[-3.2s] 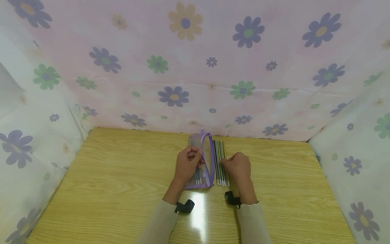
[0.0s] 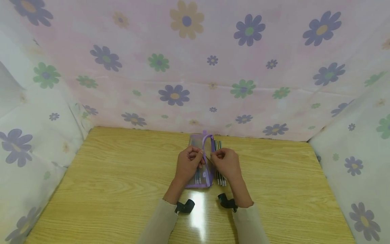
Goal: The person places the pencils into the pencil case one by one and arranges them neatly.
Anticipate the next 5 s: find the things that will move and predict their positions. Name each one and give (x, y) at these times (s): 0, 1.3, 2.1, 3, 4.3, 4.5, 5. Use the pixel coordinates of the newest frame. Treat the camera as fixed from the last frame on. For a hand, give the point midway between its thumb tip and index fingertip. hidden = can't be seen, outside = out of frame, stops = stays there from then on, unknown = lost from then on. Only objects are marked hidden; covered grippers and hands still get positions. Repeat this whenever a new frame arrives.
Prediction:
right hand: (209, 155) (212, 169) (207, 168) (210, 161) (219, 166) (220, 165) (221, 163)

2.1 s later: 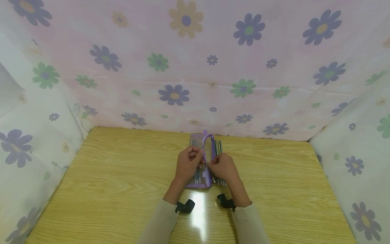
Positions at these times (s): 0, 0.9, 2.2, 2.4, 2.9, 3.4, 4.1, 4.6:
green striped pencil: (223, 163) (223, 163) (225, 164) (225, 164) (224, 161) (217, 160) (211, 161) (209, 161)
right hand: (207, 168) (210, 161) (219, 166) (220, 165) (221, 163) (215, 160) (209, 162) (207, 161)

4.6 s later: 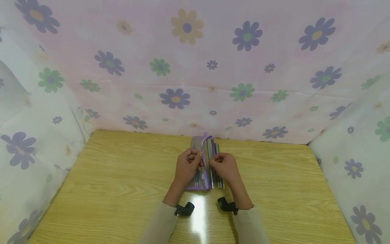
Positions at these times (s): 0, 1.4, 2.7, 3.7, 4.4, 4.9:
right hand: (207, 163) (207, 159) (219, 165) (218, 168) (218, 166) (215, 163)

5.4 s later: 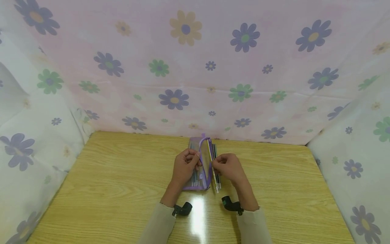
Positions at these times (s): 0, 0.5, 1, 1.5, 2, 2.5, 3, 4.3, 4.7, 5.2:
yellow striped pencil: (213, 166) (208, 166) (207, 165) (207, 165) (206, 165) (203, 165) hidden hidden hidden hidden
right hand: (209, 165) (205, 163) (204, 162) (204, 161) (203, 161) (203, 160) (210, 158) (214, 169) stops

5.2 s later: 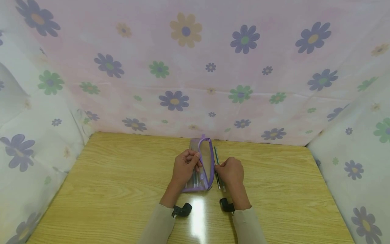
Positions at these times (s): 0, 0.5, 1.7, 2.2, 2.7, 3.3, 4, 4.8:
teal pencil: (219, 168) (221, 170) (211, 166) (208, 165) (208, 165) (207, 165) (204, 166) (203, 166)
right hand: (215, 171) (216, 172) (207, 165) (205, 163) (204, 161) (204, 160) (201, 162) (201, 163)

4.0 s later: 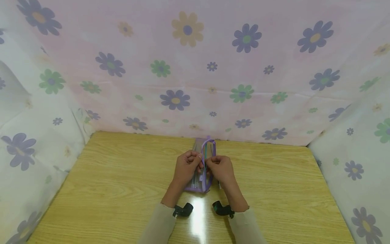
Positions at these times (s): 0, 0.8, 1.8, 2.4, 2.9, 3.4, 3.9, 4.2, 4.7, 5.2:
black pencil: (218, 168) (218, 168) (218, 168) (217, 168) (218, 168) (220, 166) (220, 164) (217, 166) (211, 167) (208, 165)
right hand: (202, 161) (202, 162) (214, 165) (213, 170) (215, 173) (216, 172) (217, 169) (214, 170) (210, 171) (205, 167)

